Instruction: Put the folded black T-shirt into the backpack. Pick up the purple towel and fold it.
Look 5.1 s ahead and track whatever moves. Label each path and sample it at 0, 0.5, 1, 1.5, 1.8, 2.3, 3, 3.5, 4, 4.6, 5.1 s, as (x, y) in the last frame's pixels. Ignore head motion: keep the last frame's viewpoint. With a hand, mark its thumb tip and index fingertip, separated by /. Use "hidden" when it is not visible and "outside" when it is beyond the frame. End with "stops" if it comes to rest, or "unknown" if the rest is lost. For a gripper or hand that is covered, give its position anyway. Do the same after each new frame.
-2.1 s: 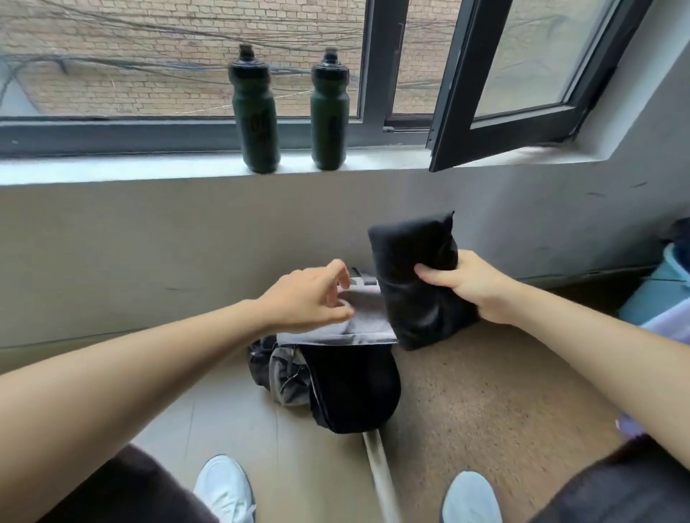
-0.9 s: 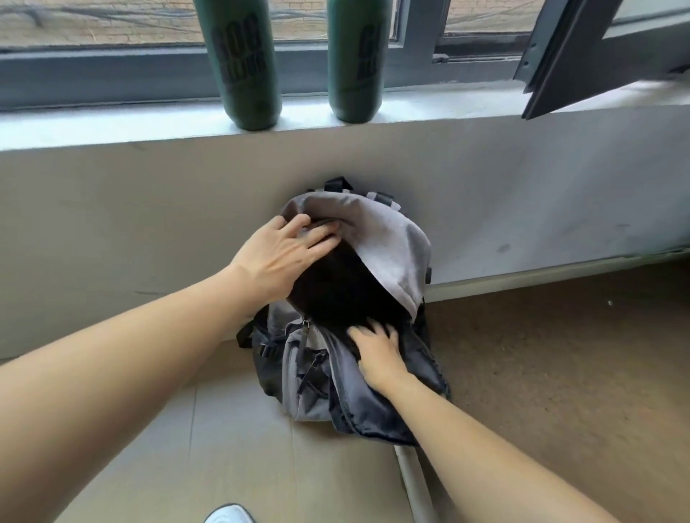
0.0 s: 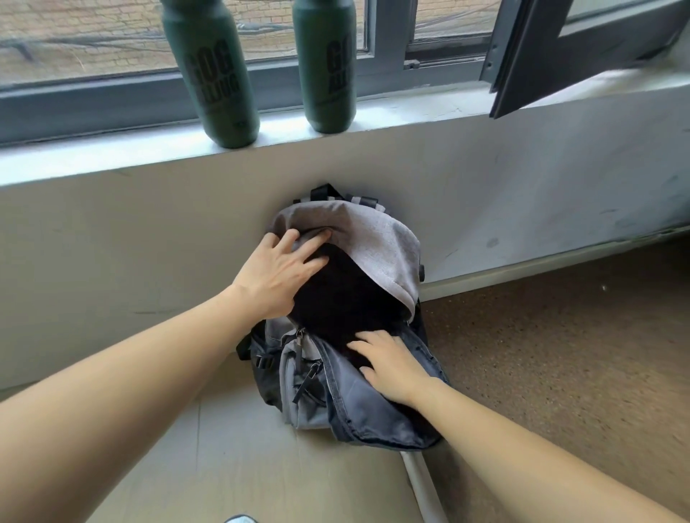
gray and black backpack: (336, 318) (343, 326) (343, 329) (357, 342) (358, 362) stops
purple towel: hidden outside outside outside outside outside outside outside outside (451, 319) (478, 336)
left hand: (287, 291)/(325, 253) (305, 281)/(334, 253) (297, 277)/(325, 263) (385, 299)/(388, 289) (627, 352)/(611, 342) outside outside outside outside (466, 290)/(428, 271) (473, 238)/(486, 226)
right hand: (363, 366)/(351, 341) (414, 428)/(418, 429) (433, 404)/(435, 406) (537, 372)/(532, 372) outside outside unknown

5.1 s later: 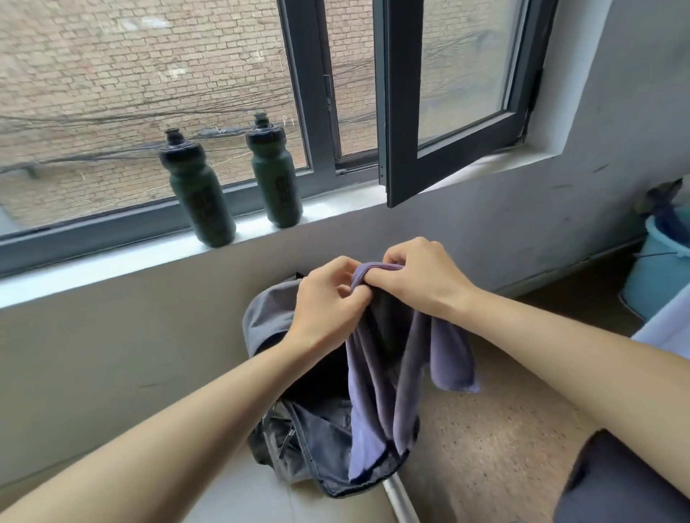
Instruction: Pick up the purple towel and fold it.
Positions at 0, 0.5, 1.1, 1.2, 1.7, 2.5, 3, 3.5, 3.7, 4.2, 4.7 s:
purple towel: (394, 356) (381, 309) (389, 330) (386, 330) (383, 344) (391, 353) (398, 344) (444, 313) (448, 315) (451, 293) (412, 299)
left hand: (361, 290)/(371, 282) (293, 303)/(312, 285) (250, 279)/(256, 284) (251, 281)/(252, 297) (332, 265)/(337, 271) (376, 281)/(392, 261) (384, 286)/(373, 275) (402, 316)/(404, 297) (416, 332)/(407, 315) (393, 344)/(381, 341) (330, 268)/(327, 274)
right hand: (363, 271)/(389, 285) (433, 228)/(461, 252) (480, 278)/(489, 286) (483, 277)/(493, 289) (429, 253)/(425, 260) (390, 270)/(382, 254) (408, 230)/(417, 234) (430, 213)/(438, 218) (431, 210)/(439, 214) (478, 176)/(482, 181) (513, 215)/(514, 221)

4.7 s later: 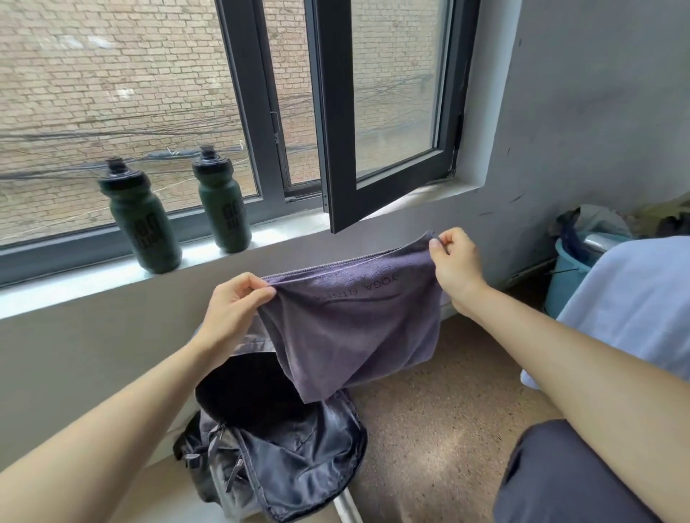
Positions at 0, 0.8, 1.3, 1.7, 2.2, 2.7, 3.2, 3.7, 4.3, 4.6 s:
purple towel: (354, 318) (336, 332) (334, 348) (335, 371) (360, 344) (358, 346) (319, 324) (284, 311) (331, 303) (347, 305)
left hand: (273, 292)/(270, 297) (249, 275)/(253, 279) (303, 271)/(295, 274) (316, 274)/(329, 282) (314, 345)/(315, 304) (312, 315)/(304, 317) (286, 252)/(289, 258) (231, 227)/(257, 231) (240, 244)/(284, 269) (315, 289)/(315, 293)
right hand: (435, 241)/(436, 246) (420, 254)/(423, 256) (358, 257)/(363, 262) (317, 294)/(334, 284) (353, 287)/(359, 276) (371, 285)/(378, 274) (357, 273)/(347, 268) (321, 319)/(310, 312) (352, 247)/(348, 251) (368, 250)/(365, 252)

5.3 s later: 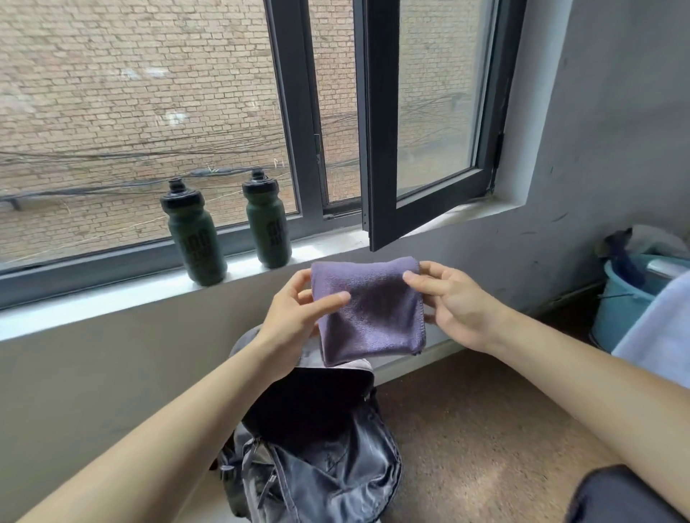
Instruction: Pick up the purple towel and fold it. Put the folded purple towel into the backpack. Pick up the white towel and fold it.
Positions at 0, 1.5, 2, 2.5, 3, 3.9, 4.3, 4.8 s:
gray and black backpack: (307, 426) (307, 426) (312, 421) (312, 404) (312, 413) (330, 439) stops
purple towel: (369, 308) (343, 379) (322, 408) (315, 387) hidden hidden hidden hidden
white towel: (660, 334) (660, 334) hidden hidden hidden outside outside outside
left hand: (350, 301)/(335, 277) (353, 382)/(351, 382) (307, 410)/(298, 396) (299, 429)/(300, 394) (329, 434)/(327, 404) (633, 371)/(633, 359) outside (577, 219)/(595, 220)
right hand: (401, 276)/(398, 270) (400, 350)/(365, 362) (371, 384)/(348, 378) (363, 364)/(335, 331) (358, 367)/(337, 342) outside outside outside

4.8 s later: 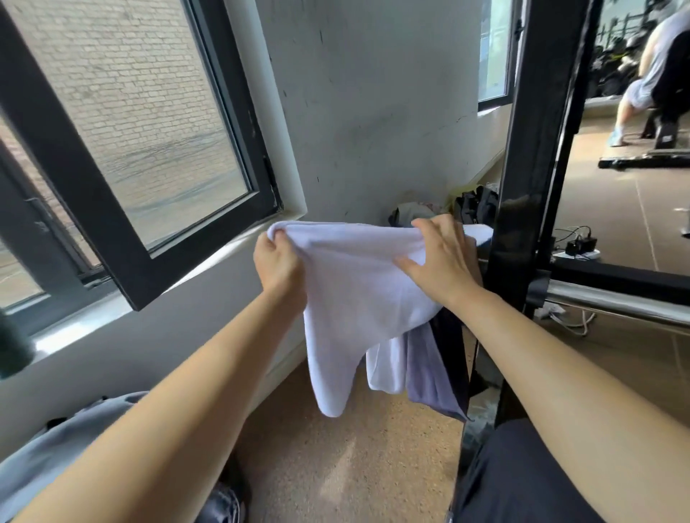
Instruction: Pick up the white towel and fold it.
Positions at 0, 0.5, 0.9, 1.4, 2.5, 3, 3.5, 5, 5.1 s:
white towel: (356, 297) (270, 304) (251, 330) (211, 386) (236, 405) (104, 450) (107, 445) (80, 483) (85, 483)
left hand: (276, 236)/(290, 233) (149, 259)/(159, 255) (115, 287)/(125, 284) (184, 282)/(197, 281) (239, 317)/(230, 315) (39, 453)/(42, 443) outside (70, 440)/(85, 439) (64, 446)/(88, 437)
right hand: (397, 258)/(415, 226) (397, 241)/(416, 221) (371, 262)/(400, 239) (408, 236)/(399, 223) (244, 327)/(245, 328) (179, 336)/(177, 352) (197, 340)/(192, 353) (116, 425)/(115, 426) (117, 422)/(126, 417)

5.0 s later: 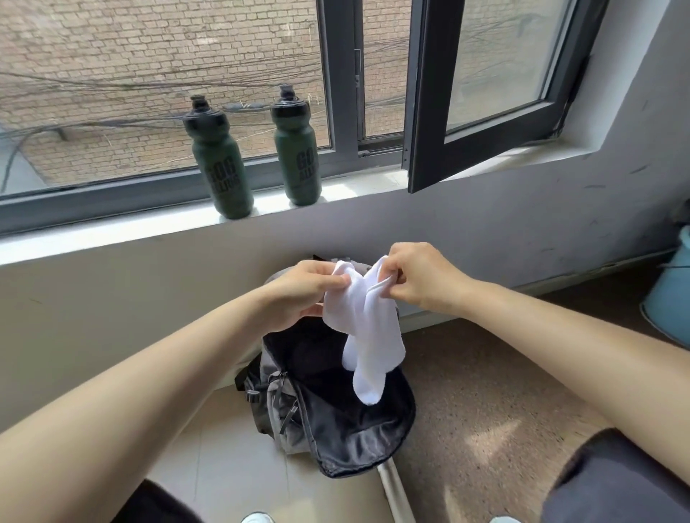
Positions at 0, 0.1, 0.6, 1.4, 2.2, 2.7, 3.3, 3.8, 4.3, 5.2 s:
white towel: (367, 324) (366, 324) (383, 363) (383, 338) (385, 348) (378, 354) (424, 300) (453, 290) (467, 280) (397, 314)
left hand: (351, 281)/(365, 288) (345, 284)/(359, 286) (345, 273)/(346, 261) (364, 293)/(349, 291) (377, 284)/(366, 256) (381, 283)/(378, 282) (400, 290)/(395, 283) (423, 297)/(420, 293) (409, 330)/(384, 339) (328, 236)/(317, 259)
right hand: (383, 289)/(387, 290) (385, 287)/(393, 287) (391, 285)/(380, 294) (404, 286)/(413, 296) (393, 281)/(386, 288) (400, 254)/(391, 259) (421, 217)/(418, 225) (446, 197)/(448, 206) (485, 182)/(482, 194) (482, 245)/(488, 264)

